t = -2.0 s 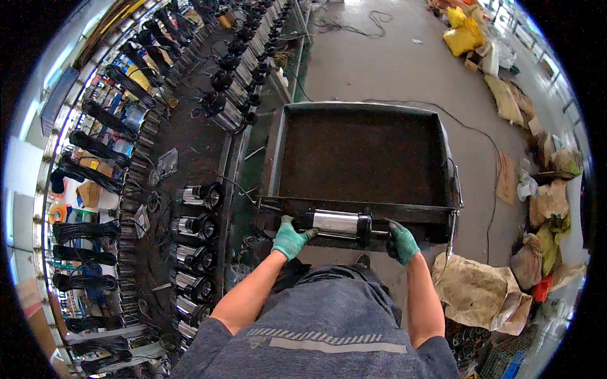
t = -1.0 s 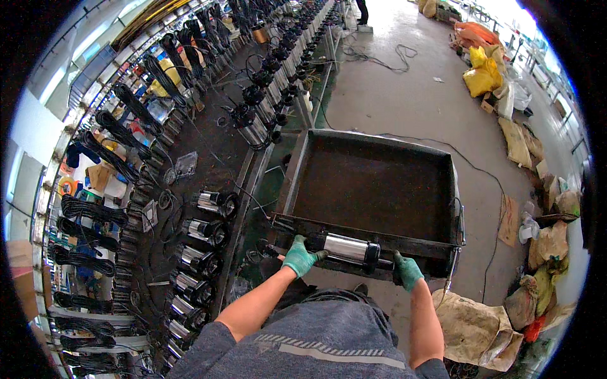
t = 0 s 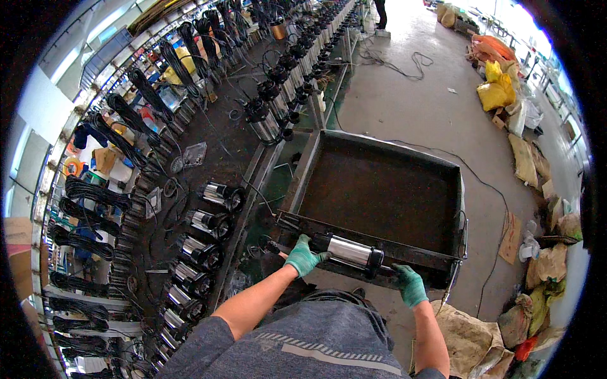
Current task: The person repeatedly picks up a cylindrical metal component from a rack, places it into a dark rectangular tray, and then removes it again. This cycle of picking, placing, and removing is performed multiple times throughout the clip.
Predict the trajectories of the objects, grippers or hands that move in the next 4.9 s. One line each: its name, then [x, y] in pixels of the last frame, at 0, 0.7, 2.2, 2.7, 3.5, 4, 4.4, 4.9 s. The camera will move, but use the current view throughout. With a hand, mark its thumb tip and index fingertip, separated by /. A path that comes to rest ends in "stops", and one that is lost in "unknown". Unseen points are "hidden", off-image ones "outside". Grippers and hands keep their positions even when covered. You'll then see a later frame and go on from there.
pneumatic ratchet wrench with air hose: [453, 280] [453, 280] [405, 290] [402, 291] [453, 287] [447, 276] stops
left hand: [329, 256]/[311, 240] [324, 250]/[313, 233] [321, 256]/[304, 238] [321, 256]/[305, 237] [326, 256]/[309, 237] [268, 217]/[271, 207] [273, 219]/[273, 212] [280, 215]/[280, 216]
right hand: [391, 279]/[393, 267] [401, 262]/[403, 258] [406, 267]/[401, 270] [404, 267]/[399, 270] [458, 264]/[461, 263] [403, 244]/[409, 236] [378, 238]/[380, 234] [379, 240]/[380, 236]

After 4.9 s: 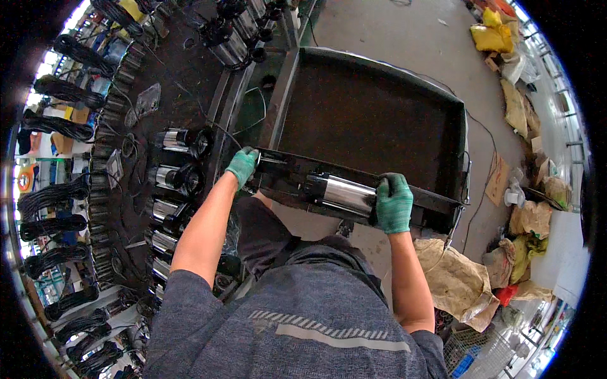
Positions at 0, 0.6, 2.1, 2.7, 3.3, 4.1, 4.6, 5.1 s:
left hand: [257, 152]/[258, 153] [260, 172]/[264, 174] [275, 175]/[282, 170] [280, 182]/[277, 178] [281, 179]/[272, 178] [272, 184]/[265, 175] [274, 184]/[274, 171] [276, 162]/[274, 184]
right hand: [384, 181]/[384, 177] [383, 182]/[383, 179] [382, 182]/[383, 180] [372, 191]/[374, 185] [367, 197]/[370, 190] stops

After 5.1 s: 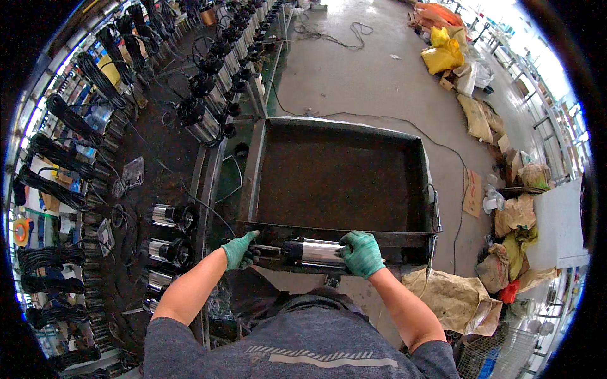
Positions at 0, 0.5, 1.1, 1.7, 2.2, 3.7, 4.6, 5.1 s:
pneumatic ratchet wrench with air hose: [432, 253] [432, 253] [432, 253] [432, 253] [432, 253] [239, 269] [238, 267] [236, 265]
left hand: [256, 230]/[257, 251] [259, 249]/[260, 242] [258, 255]/[256, 247] [250, 255]/[250, 243] [247, 249]/[239, 225] [227, 237]/[233, 241] [246, 235]/[248, 246] [247, 236]/[249, 248]
right hand: [344, 248]/[343, 245] [344, 248]/[344, 245] [343, 248]/[343, 245] [338, 246]/[339, 242] [374, 236]/[377, 228] [329, 262]/[331, 250] [342, 250]/[345, 248] [342, 249]/[345, 249]

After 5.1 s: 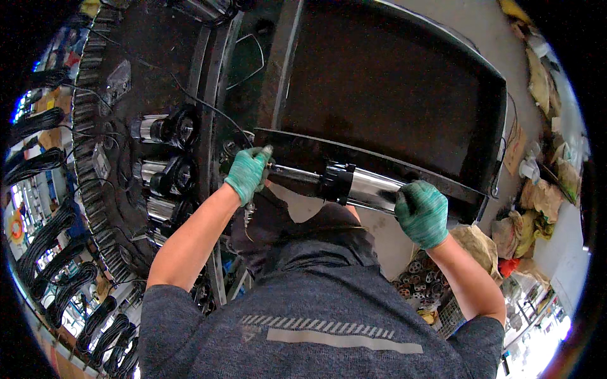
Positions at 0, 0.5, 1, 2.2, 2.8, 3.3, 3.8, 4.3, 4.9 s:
steel cylindrical pump motor with black ends: [373, 190] [377, 197] [403, 213] [381, 198] [434, 131] [402, 110] [392, 106] stops
pneumatic ratchet wrench with air hose: [253, 182] [256, 170] [444, 215] [477, 211] stops
left hand: [269, 146]/[271, 161] [242, 127]/[249, 130] [469, 226]/[469, 213] [240, 142]/[238, 131] [308, 120]/[317, 109] [306, 109]/[304, 102] [301, 106]/[296, 105] [301, 104]/[293, 106] [297, 102]/[287, 105]
right hand: [401, 194]/[405, 195] [399, 208]/[405, 194] [444, 254]/[450, 245] [422, 205]/[424, 196] [459, 137]/[466, 131] [426, 116]/[433, 102] [435, 123]/[441, 111] [472, 155]/[472, 159] [467, 154]/[466, 159]

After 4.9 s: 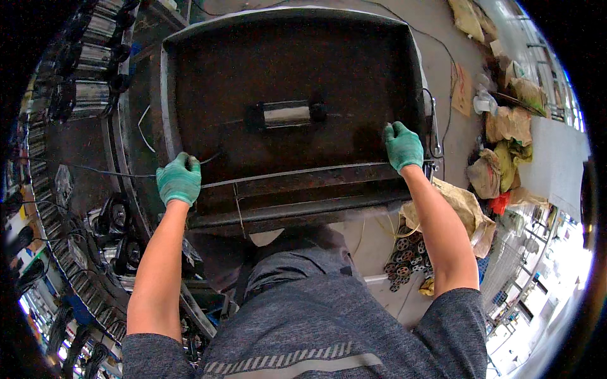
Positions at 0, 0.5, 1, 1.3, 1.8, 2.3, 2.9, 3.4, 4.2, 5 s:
left hand: [192, 156]/[187, 161] [192, 157]/[187, 161] [191, 158]/[186, 160] [191, 157]/[186, 160] [190, 157]/[185, 159] [191, 158]/[186, 160] [191, 157]/[185, 160] [190, 157]/[185, 160] [190, 157]/[187, 160] [256, 127]/[252, 116]

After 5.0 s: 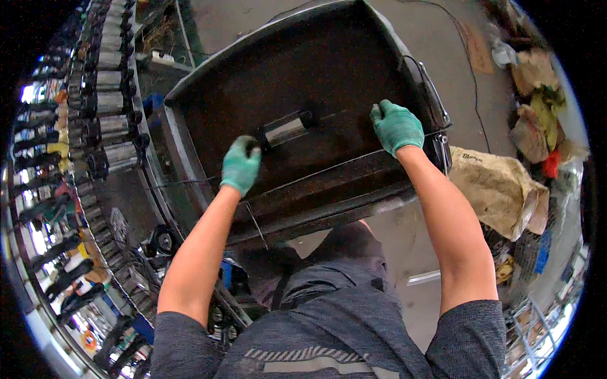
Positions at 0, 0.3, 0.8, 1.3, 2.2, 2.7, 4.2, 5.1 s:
steel cylindrical pump motor with black ends: [284, 129] [302, 125] [302, 136] [292, 148] [286, 148] [233, 196] [286, 216] [291, 209]
left hand: [257, 150]/[252, 141] [300, 106]/[305, 108] [290, 129]/[281, 134] [279, 146]/[270, 148] [264, 153]/[257, 159] [214, 209]/[205, 221] [229, 235]/[229, 225] [232, 217]/[239, 219]
right hand: [376, 107]/[384, 112] [374, 106]/[381, 112] [373, 106]/[378, 112] [373, 105]/[378, 111] [373, 105]/[379, 110] [304, 179]/[303, 156] [293, 214]/[300, 200] [297, 206]/[305, 198]

